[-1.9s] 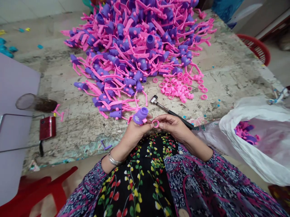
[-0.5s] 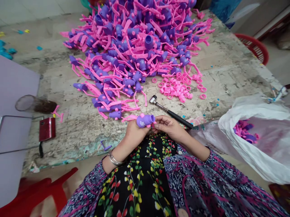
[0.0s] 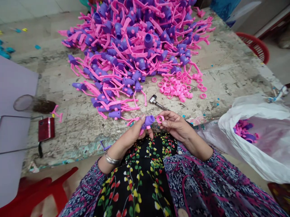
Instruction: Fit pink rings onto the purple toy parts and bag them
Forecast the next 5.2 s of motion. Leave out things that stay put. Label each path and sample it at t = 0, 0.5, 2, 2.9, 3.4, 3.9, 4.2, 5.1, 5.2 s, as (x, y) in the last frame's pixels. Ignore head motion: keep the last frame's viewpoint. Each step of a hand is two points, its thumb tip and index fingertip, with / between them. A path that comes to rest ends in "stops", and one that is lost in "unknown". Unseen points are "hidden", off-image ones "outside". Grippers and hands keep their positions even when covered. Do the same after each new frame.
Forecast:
purple toy body with pink legs: (148, 122) (150, 125) (151, 125) (150, 125) (149, 124) (151, 126) (151, 127) (151, 128) (152, 129)
pink ring: (160, 119) (160, 120) (158, 122) (157, 123) (156, 124) (156, 123) (156, 125) (157, 127) (157, 128)
left hand: (146, 117)/(152, 136) (149, 121)/(152, 133) (151, 122)/(148, 140) (152, 122)/(145, 139) (153, 122)/(145, 133) (147, 121)/(146, 138) (148, 123)/(146, 138) stops
right hand: (161, 123)/(161, 115) (162, 122)/(161, 116) (158, 125)/(158, 118) (156, 127)/(156, 121) (155, 125)/(154, 123) (154, 129)/(152, 121) (154, 130)/(153, 122) (153, 133)/(153, 126) (153, 133)/(154, 127)

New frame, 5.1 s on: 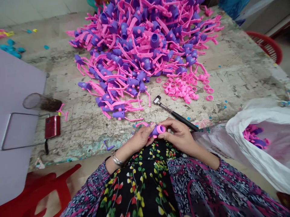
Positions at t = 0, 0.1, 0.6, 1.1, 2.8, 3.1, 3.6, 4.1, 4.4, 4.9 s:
right hand: (158, 135)/(158, 128) (158, 136)/(158, 128) (158, 134)/(157, 127) (158, 134)/(157, 128) (168, 101)/(148, 113) (163, 104)/(146, 117) (157, 109)/(147, 117) (154, 107)/(147, 119) (153, 110)/(146, 119) (153, 110)/(144, 118)

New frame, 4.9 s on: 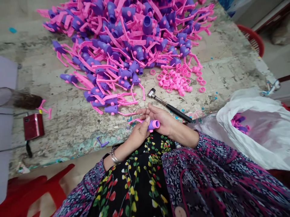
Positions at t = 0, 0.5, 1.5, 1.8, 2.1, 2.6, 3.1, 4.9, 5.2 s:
purple toy body with pink legs: (150, 125) (150, 125) (150, 125) (151, 126) (151, 126) (149, 124) (141, 119) (135, 97) (136, 97)
pink ring: (156, 124) (157, 124) (158, 125) (160, 126) (160, 126) (158, 123) (145, 116) (140, 94) (141, 94)
small hammer with black handle: (169, 107) (169, 107) (169, 107) (169, 107) (169, 107) (169, 107) (168, 106) (159, 108) (166, 104)
right hand: (148, 103)/(138, 112) (149, 103)/(140, 112) (153, 98)/(139, 110) (152, 99)/(140, 114) (147, 105)/(140, 111) (146, 104)/(139, 112) (174, 113)/(177, 107) (174, 119)/(169, 109) unknown

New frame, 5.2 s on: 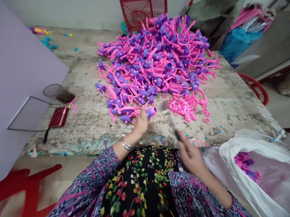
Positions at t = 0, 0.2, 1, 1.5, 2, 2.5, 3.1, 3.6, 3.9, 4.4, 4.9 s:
purple toy body with pink legs: (149, 113) (150, 113) (149, 117) (148, 116) (150, 116) (150, 114) (150, 117) (167, 128) (171, 134) (193, 128) hidden
pink ring: (153, 112) (154, 112) (152, 115) (152, 115) (155, 114) (154, 113) (155, 115) (173, 127) (178, 135) (201, 127) hidden
small hammer with black handle: (173, 125) (179, 123) (174, 133) (196, 129) (184, 133) (195, 128) (171, 125) (181, 128) stops

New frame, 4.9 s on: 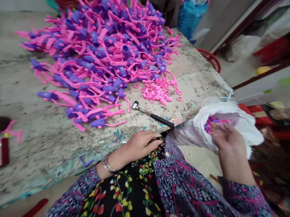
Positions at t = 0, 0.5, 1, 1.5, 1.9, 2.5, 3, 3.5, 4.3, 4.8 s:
purple toy body with pink legs: (121, 93) (121, 93) (121, 93) (130, 91) (137, 86) (123, 114) (138, 118) (134, 129) (137, 131) (135, 129)
left hand: (161, 142)/(164, 137) (151, 135)/(155, 132) (126, 126)/(130, 124) (123, 113)/(122, 109) (121, 116)/(119, 112) (129, 120)/(131, 120) (135, 127)/(128, 112) (130, 121)/(136, 130) (135, 125)/(140, 141) (138, 127)/(140, 138)

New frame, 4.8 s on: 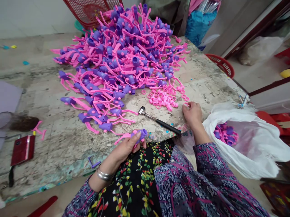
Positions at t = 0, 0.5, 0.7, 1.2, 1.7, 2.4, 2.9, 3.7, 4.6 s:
purple toy body with pink legs: (140, 135) (130, 129) (128, 129) (127, 130) (127, 130) (134, 135) (141, 137) (142, 137) (144, 136)
pink ring: (186, 104) (146, 132) (144, 134) (145, 132) (145, 135) (148, 130) stops
left hand: (143, 133)/(144, 144) (144, 134)/(140, 127) (143, 134)/(139, 128) (141, 135)/(138, 128) (142, 135)/(138, 129) (144, 140)/(145, 140) (140, 133)/(143, 147) (141, 131)/(144, 148) (143, 131)/(141, 153)
right hand: (183, 106)/(185, 104) (145, 137)/(144, 132) (143, 139)/(142, 134) (145, 136)/(143, 133) (144, 139)/(141, 133) (149, 135)/(148, 126) (151, 133)/(149, 126) (150, 134)/(148, 127) (150, 135)/(148, 129)

